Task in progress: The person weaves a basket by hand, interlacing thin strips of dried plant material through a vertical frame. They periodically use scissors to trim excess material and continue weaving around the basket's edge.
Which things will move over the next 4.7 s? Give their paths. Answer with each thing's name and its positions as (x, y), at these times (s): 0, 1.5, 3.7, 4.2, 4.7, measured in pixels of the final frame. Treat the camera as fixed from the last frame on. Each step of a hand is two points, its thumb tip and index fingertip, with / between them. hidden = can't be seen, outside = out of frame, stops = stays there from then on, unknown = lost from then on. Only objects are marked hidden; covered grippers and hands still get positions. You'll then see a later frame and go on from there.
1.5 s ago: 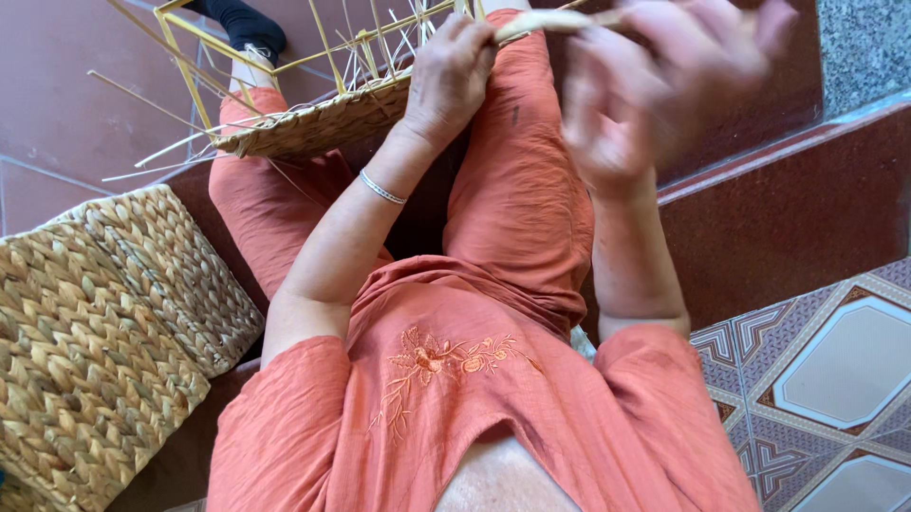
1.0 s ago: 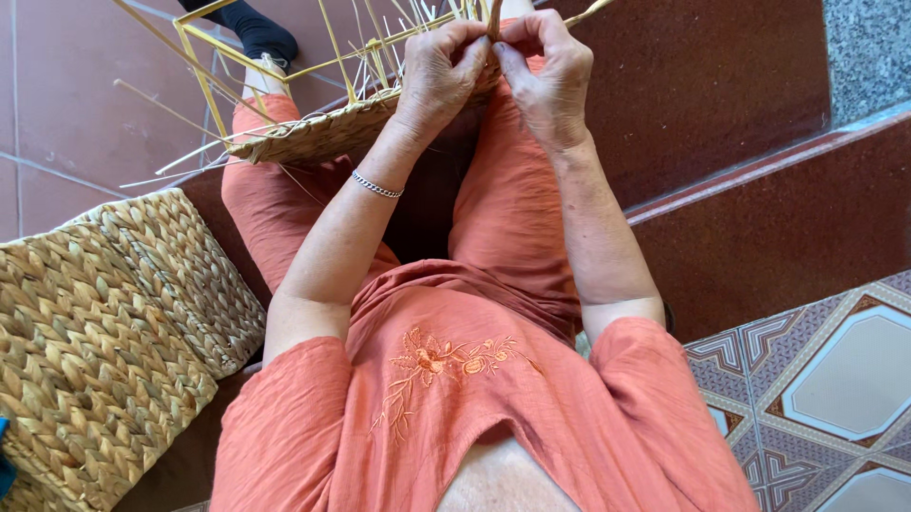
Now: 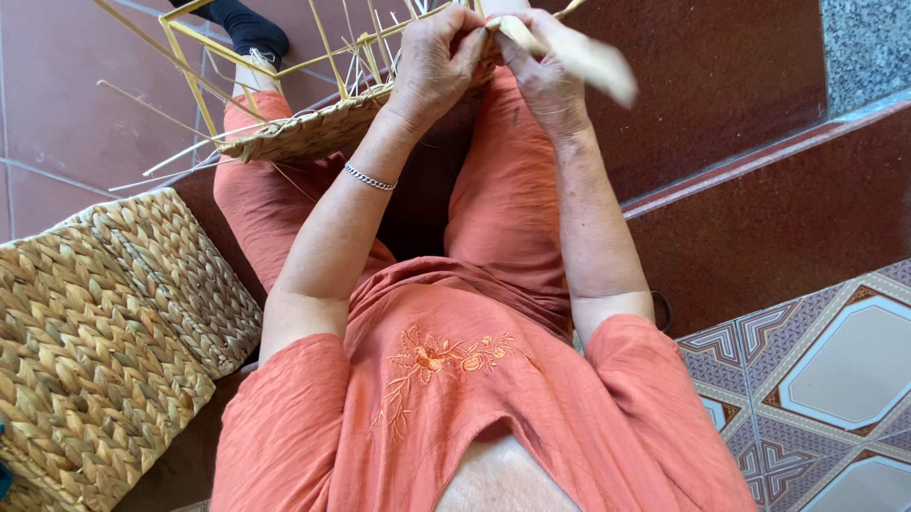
flat dried plant strip: (562, 46) (502, 8) hidden (516, 33) (510, 35)
twisted dried plant strip: hidden (508, 46) (501, 168) (515, 176) (496, 168)
left hand: (484, 28)/(480, 28) (460, 15)/(464, 9) unknown
right hand: (494, 33)/(494, 19) (555, 25)/(551, 13) (474, 83)/(506, 63) (486, 66)/(503, 43) (473, 64)/(501, 36)

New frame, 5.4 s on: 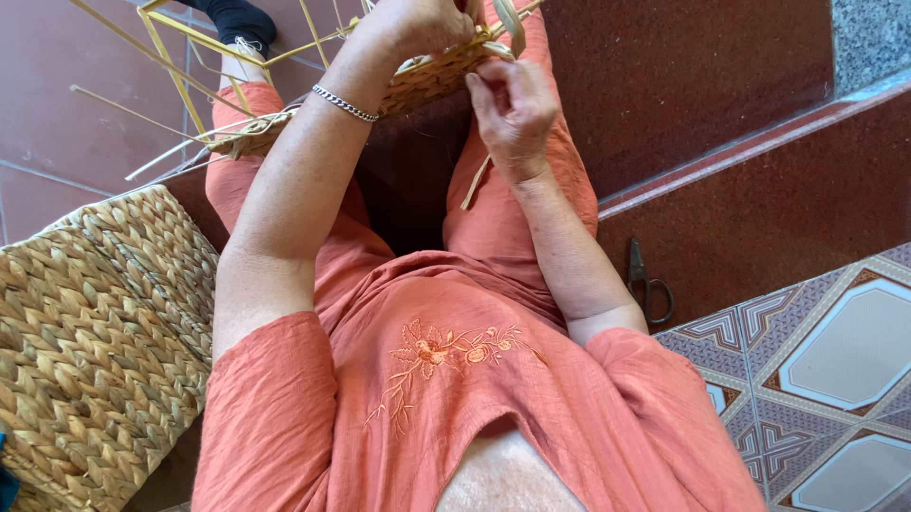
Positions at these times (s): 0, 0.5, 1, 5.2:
partly woven basket with yellow frame: (349, 71) (353, 71) hidden (370, 77)
flat dried plant strip: (508, 23) (518, 19) (461, 97) (478, 28)
twisted dried plant strip: (481, 174) (482, 172) (493, 101) (493, 101)
right hand: (475, 66)/(487, 71) (466, 69)/(472, 71) (439, 181)/(458, 171) (461, 55)/(464, 73)

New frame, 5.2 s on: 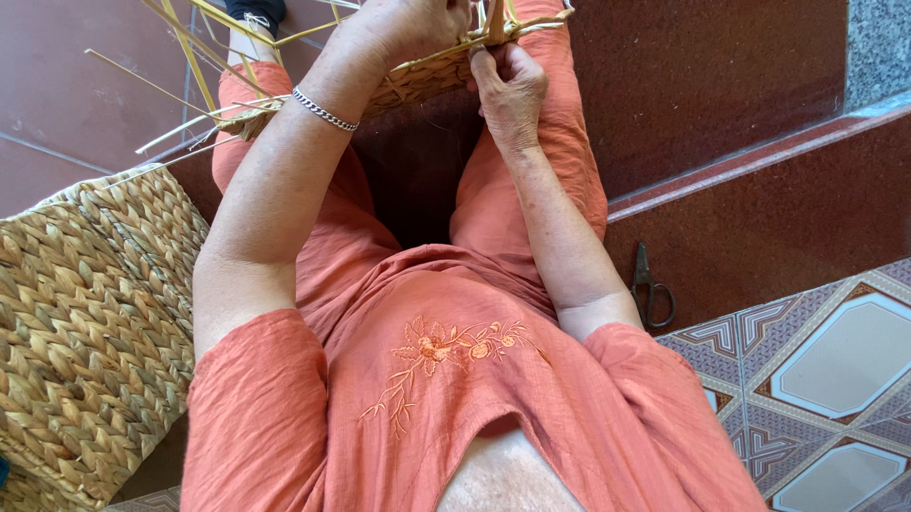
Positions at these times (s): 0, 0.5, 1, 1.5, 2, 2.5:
flat dried plant strip: (495, 20) (497, 18) (495, 22) (459, 93) (462, 115) (462, 127)
right hand: (476, 46)/(477, 66) (476, 43)/(475, 56) (469, 59)/(480, 60) (453, 164)/(460, 153) (467, 77)/(477, 69) (459, 77)/(465, 69)

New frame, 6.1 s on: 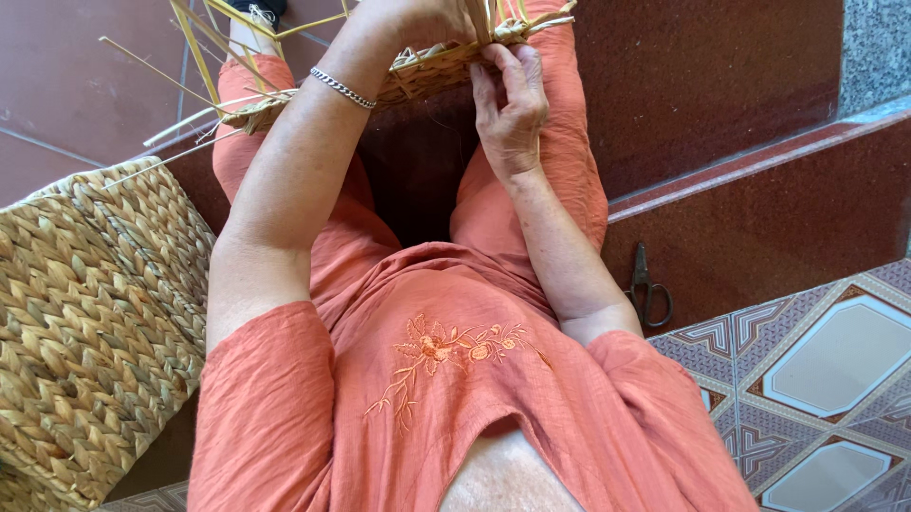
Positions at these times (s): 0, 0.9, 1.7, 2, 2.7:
partly woven basket with yellow frame: (387, 60) (382, 62) (374, 62) (369, 68) (376, 61)
flat dried plant strip: (478, 20) (468, 89) (476, 108) (500, 96) (455, 40)
left hand: (480, 12)/(468, 20) (469, 20)/(460, 16) (466, 29)/(462, 13) (446, 61)/(462, 35) (421, 1)/(420, 21)
right hand: (475, 67)/(485, 50) (445, 142)/(469, 135) (471, 85)/(483, 89) (504, 58)/(497, 60) (467, 54)/(469, 46)

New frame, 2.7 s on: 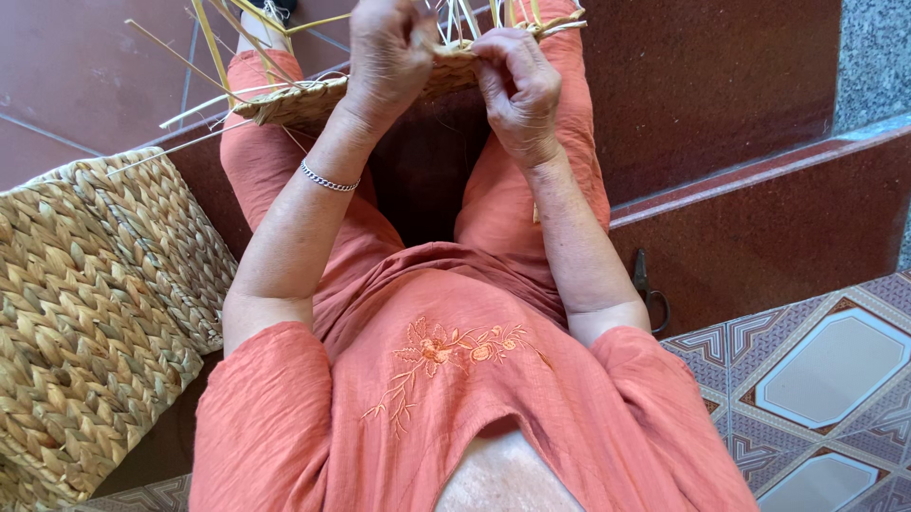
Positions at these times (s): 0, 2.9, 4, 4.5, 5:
partly woven basket with yellow frame: (384, 60) (396, 61) (390, 37) (406, 14) (403, 9)
flat dried plant strip: (463, 43) (476, 30) (482, 65) (483, 100) (484, 103)
left hand: (430, 3)/(429, 22) (470, 7)/(469, 13) (506, 21)/(500, 8) (526, 37)/(514, 27) (535, 32)/(520, 24)
right hand: (474, 56)/(477, 49) (474, 46)/(477, 65) (458, 95)/(467, 71) (485, 49)/(487, 17) (489, 52)/(490, 45)

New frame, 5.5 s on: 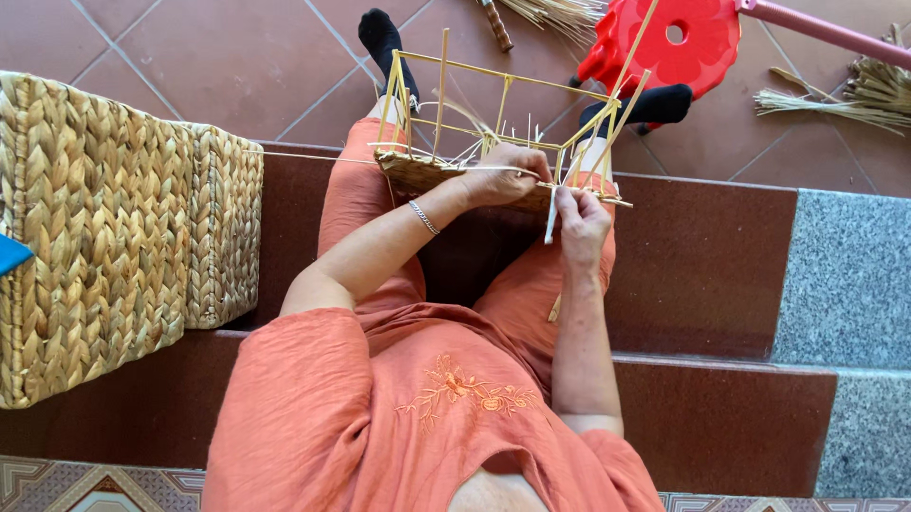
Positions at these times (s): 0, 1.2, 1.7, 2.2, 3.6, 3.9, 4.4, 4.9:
partly woven basket with yellow frame: (491, 145) (486, 169) stops
flat dried plant strip: (551, 216) (531, 164) (533, 171) (534, 171) (515, 189) (519, 201) (498, 208) (514, 207)
left hand: (543, 180)/(550, 180) (553, 133)/(534, 150) unknown
right hand: (561, 189)/(555, 196) (565, 191)/(559, 195) (522, 181)/(516, 192) (519, 179)/(515, 192) (513, 205)/(512, 205) (509, 217)/(513, 216) (507, 189)/(503, 194) (517, 198)/(512, 209)

